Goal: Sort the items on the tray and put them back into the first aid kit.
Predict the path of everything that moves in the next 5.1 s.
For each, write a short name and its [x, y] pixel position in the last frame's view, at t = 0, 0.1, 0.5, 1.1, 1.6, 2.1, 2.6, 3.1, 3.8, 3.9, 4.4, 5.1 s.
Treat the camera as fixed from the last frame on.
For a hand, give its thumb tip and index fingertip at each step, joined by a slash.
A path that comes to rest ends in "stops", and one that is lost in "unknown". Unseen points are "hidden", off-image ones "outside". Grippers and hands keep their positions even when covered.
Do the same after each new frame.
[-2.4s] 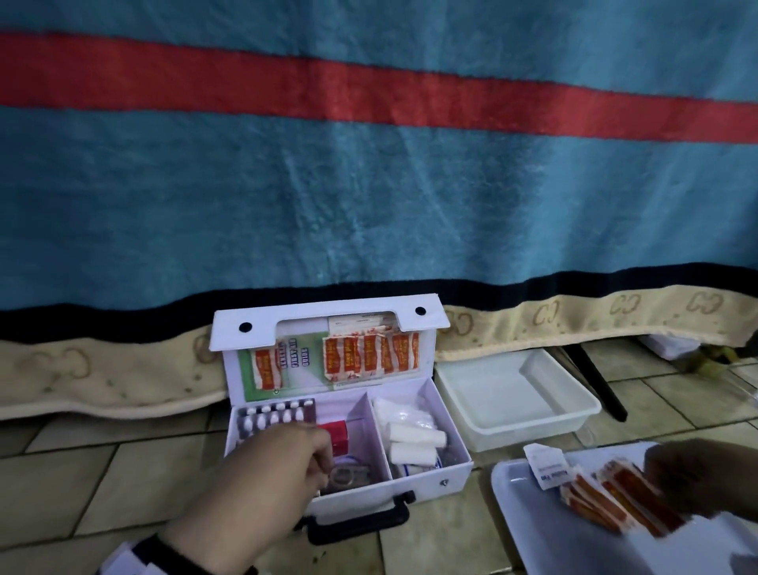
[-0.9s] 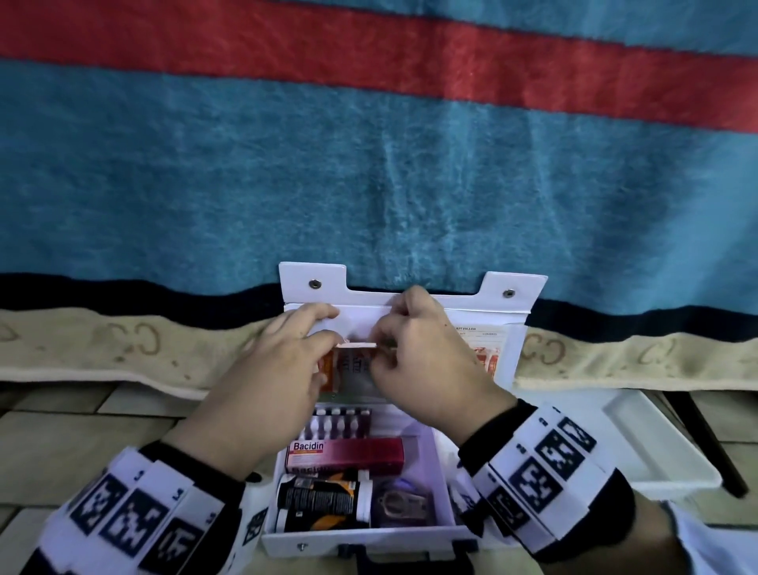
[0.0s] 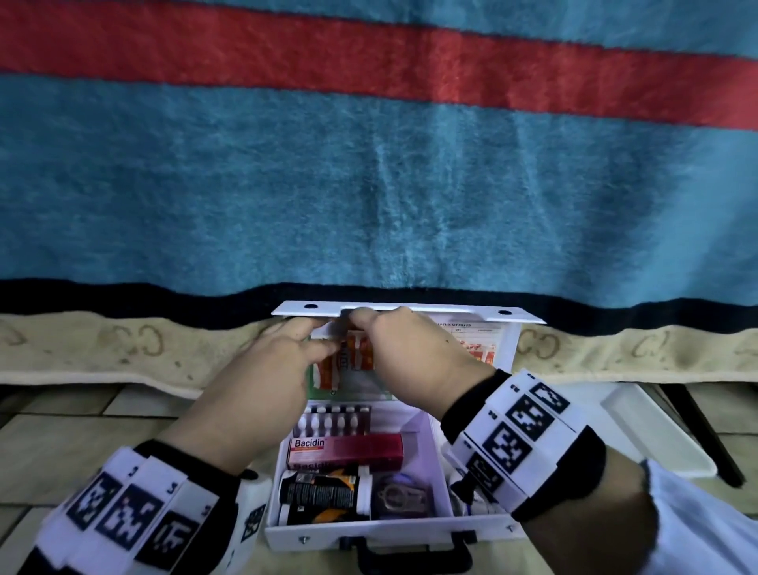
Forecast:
white first aid kit box: [391, 433] [392, 433] [392, 432] [392, 433] [393, 432] [403, 438] [403, 438] [403, 438] [413, 433] [413, 431] [410, 429] [407, 432]
strip of orange adhesive bandages: [359, 351] [354, 347] [350, 355] [345, 362] [357, 367] [364, 367] stops
white alcohol pad packet: [656, 541] [656, 541] [656, 541] [656, 541] [656, 541] [656, 541] [636, 527] [657, 497] [478, 346] [477, 326] [427, 360] [421, 368]
left hand: [291, 360]/[348, 324] [292, 361]/[349, 330] [291, 363]/[346, 327] [294, 362]/[343, 337] [303, 364]/[349, 332] [443, 433]/[455, 414] [451, 515]/[467, 509] [471, 510]/[478, 511] [382, 369]/[415, 347] [376, 370]/[418, 348] [368, 377]/[418, 350] [354, 389]/[402, 370]
right hand: [360, 347]/[338, 323] [356, 342]/[343, 321] [369, 342]/[343, 333] [358, 343]/[340, 322] [376, 340]/[344, 319] [667, 480]/[678, 476] [637, 540]/[661, 534] [673, 493]/[686, 516] [476, 347]/[473, 362] [478, 322]/[473, 342] [423, 350]/[409, 344] [421, 344]/[409, 338]

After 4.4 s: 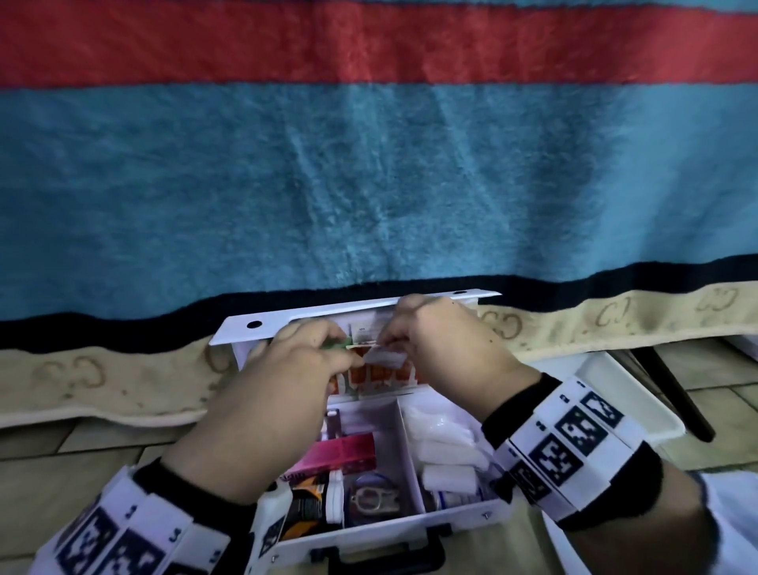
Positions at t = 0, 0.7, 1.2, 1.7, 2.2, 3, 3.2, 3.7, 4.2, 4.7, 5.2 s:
white alcohol pad packet: [385, 356] [380, 365] [377, 372] stops
white alcohol pad packet: hidden hidden hidden hidden [647, 529] [645, 526] [642, 533] [677, 539] [704, 543] [676, 491] [652, 523]
pair of orange adhesive bandages: hidden hidden hidden [682, 537] [686, 554] [654, 555] [652, 553] outside [717, 558] [691, 508] [672, 537]
left hand: [324, 381]/[373, 347] [312, 396]/[360, 370] [300, 380]/[363, 311] [475, 485]/[504, 469] [456, 498]/[477, 514] [457, 494]/[473, 517] [447, 497]/[456, 494] [448, 501]/[455, 506] [448, 498]/[465, 513] [400, 405]/[387, 351] [384, 388]/[377, 314]
right hand: [378, 347]/[365, 342] [377, 341]/[366, 336] [495, 318]/[478, 310] outside/[694, 540] outside/[705, 552] [638, 540]/[675, 534] [638, 545]/[667, 529] [670, 550]/[679, 538] [717, 537]/[719, 534] [693, 486]/[690, 483] [650, 504]/[641, 507]

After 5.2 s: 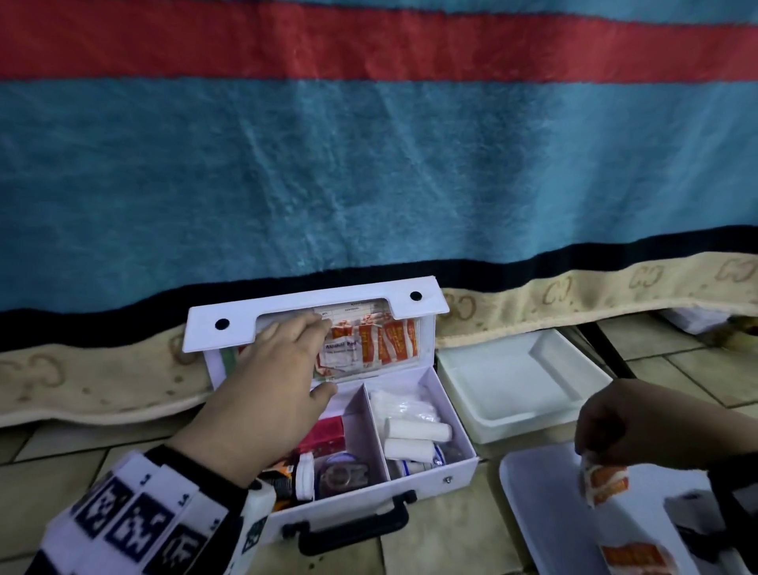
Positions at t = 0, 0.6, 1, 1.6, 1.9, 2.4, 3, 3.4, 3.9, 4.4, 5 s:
white alcohol pad packet: [590, 472] [578, 472] [534, 388] [355, 324] [381, 338] [379, 347] stops
pair of orange adhesive bandages: [608, 483] [588, 516] [567, 518] [567, 518] [567, 518] [567, 518] [567, 518] [573, 513] [519, 440] [377, 317] [344, 342]
left hand: [346, 366]/[338, 298] [345, 370]/[337, 298] [345, 368]/[342, 303] [330, 392]/[350, 328] [330, 385]/[349, 322] [331, 377]/[346, 313] [391, 468]/[405, 474] [382, 474]/[404, 483] [368, 386]/[356, 341] [346, 373]/[342, 315] [331, 386]/[353, 337]
right hand: [588, 455]/[579, 457] [600, 465]/[589, 477] [535, 383]/[533, 387] [369, 316]/[358, 316] [400, 323]/[373, 329] [386, 322]/[364, 322] [593, 506]/[572, 464] [588, 508]/[586, 498] [516, 451]/[537, 445] [379, 318]/[377, 316] [369, 341]/[334, 339]

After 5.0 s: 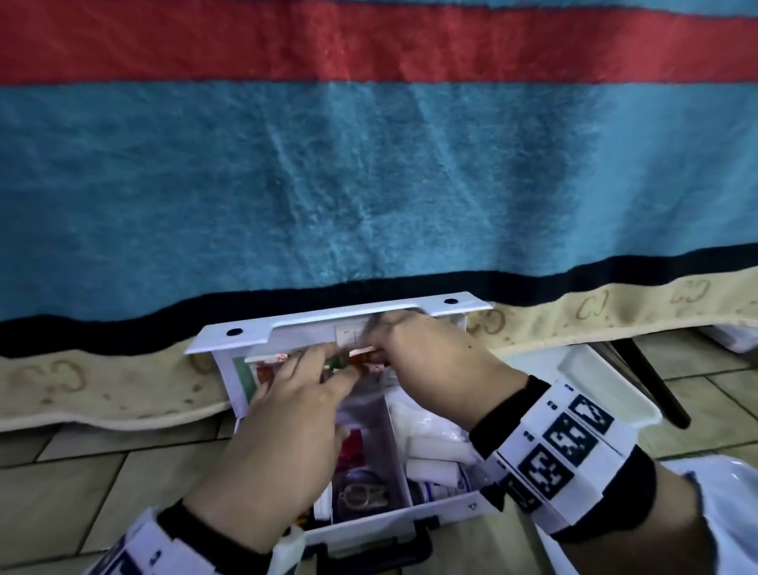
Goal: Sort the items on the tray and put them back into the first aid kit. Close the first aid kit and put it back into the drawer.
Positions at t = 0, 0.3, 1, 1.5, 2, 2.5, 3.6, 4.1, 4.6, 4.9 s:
white first aid kit box: [358, 433] [356, 432] [353, 428] [341, 422] [348, 425] [360, 434] [362, 435] [368, 485] [361, 471] [362, 473]
pair of orange adhesive bandages: [367, 356] [366, 363] [400, 347] [400, 347] [400, 347] hidden hidden hidden hidden hidden
pair of orange adhesive bandages: outside outside outside outside [463, 398] [391, 356] hidden hidden hidden hidden
left hand: [353, 404]/[377, 351] [354, 407]/[378, 350] [368, 380]/[363, 317] [367, 383]/[361, 321] [360, 394]/[366, 335] [343, 406]/[374, 338] [254, 354]/[257, 306] outside/[291, 527] [268, 554]/[287, 480] [279, 547]/[286, 493]
right hand: [393, 356]/[356, 352] [381, 344]/[366, 344] [572, 402]/[551, 380] outside [463, 384]/[463, 396] [403, 341]/[377, 338] [446, 328]/[429, 311] [508, 573]/[482, 549] [484, 503]/[459, 467] [481, 509]/[457, 466]

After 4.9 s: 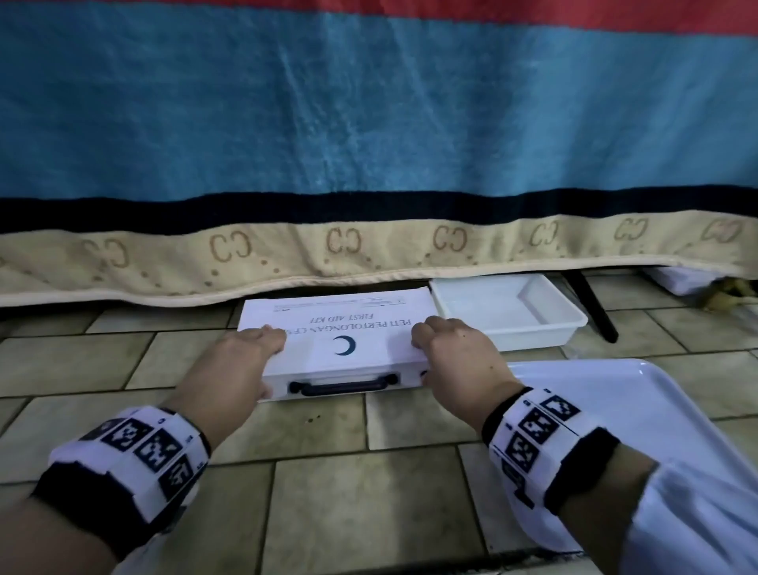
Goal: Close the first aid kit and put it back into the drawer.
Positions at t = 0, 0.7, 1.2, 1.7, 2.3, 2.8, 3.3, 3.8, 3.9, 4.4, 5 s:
white plastic container: [507, 309] [521, 304] [539, 292] [545, 316] [533, 316] [536, 316] [530, 324] stops
clear plastic container lid: hidden [539, 351] [579, 324] [576, 314] [523, 318] [534, 311] stops
left hand: [272, 384]/[279, 348] [500, 344]/[498, 323] [502, 290]/[508, 286] [487, 304]/[477, 295] [479, 330]/[467, 315] [485, 325]/[459, 295] [424, 456]/[403, 427] [374, 548]/[383, 452] [374, 547]/[383, 451] [377, 536]/[384, 443] [274, 436]/[249, 433]
right hand: [426, 367]/[412, 339] [585, 346]/[575, 353] [645, 303]/[663, 306] [622, 261]/[622, 274] [555, 287]/[565, 286] [568, 276]/[589, 290] [632, 329]/[622, 341] outside outside outside outside

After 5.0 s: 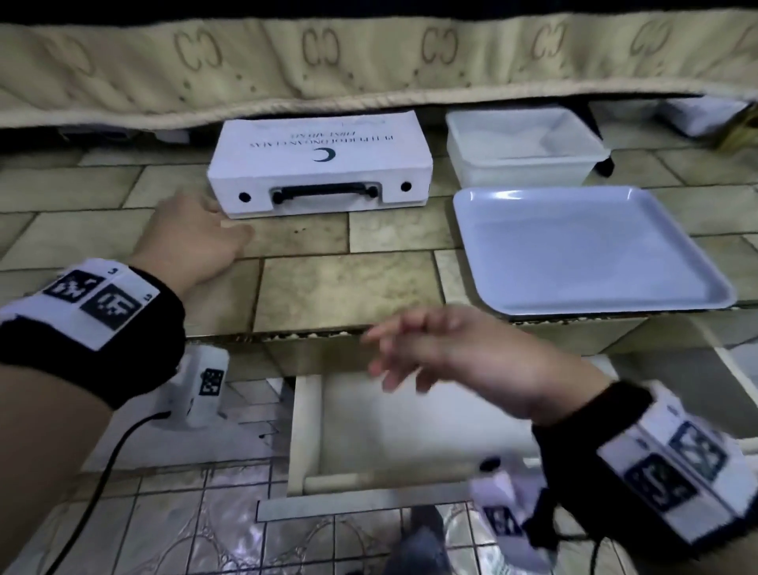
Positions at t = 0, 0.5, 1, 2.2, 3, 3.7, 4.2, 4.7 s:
white first aid kit box: [322, 161] [313, 186] [404, 417] [414, 407] [414, 394] stops
white plastic container: [523, 148] [523, 148] [523, 148] [523, 148] [524, 142] hidden hidden [559, 389]
clear plastic container lid: [526, 135] [526, 135] [526, 135] [526, 135] [526, 131] hidden hidden [559, 382]
white wooden drawer: [509, 439] [509, 439] [509, 439] [509, 439] [509, 439] [509, 439] [509, 439] [535, 393]
left hand: [261, 226]/[239, 226] [187, 166]/[214, 190] [214, 448]/[211, 404] [336, 432]/[333, 445] [487, 146]/[477, 141] unknown
right hand: [379, 359]/[361, 361] [397, 208]/[404, 185] [609, 442]/[552, 360] [500, 452]/[507, 439] [589, 165]/[583, 136] unknown

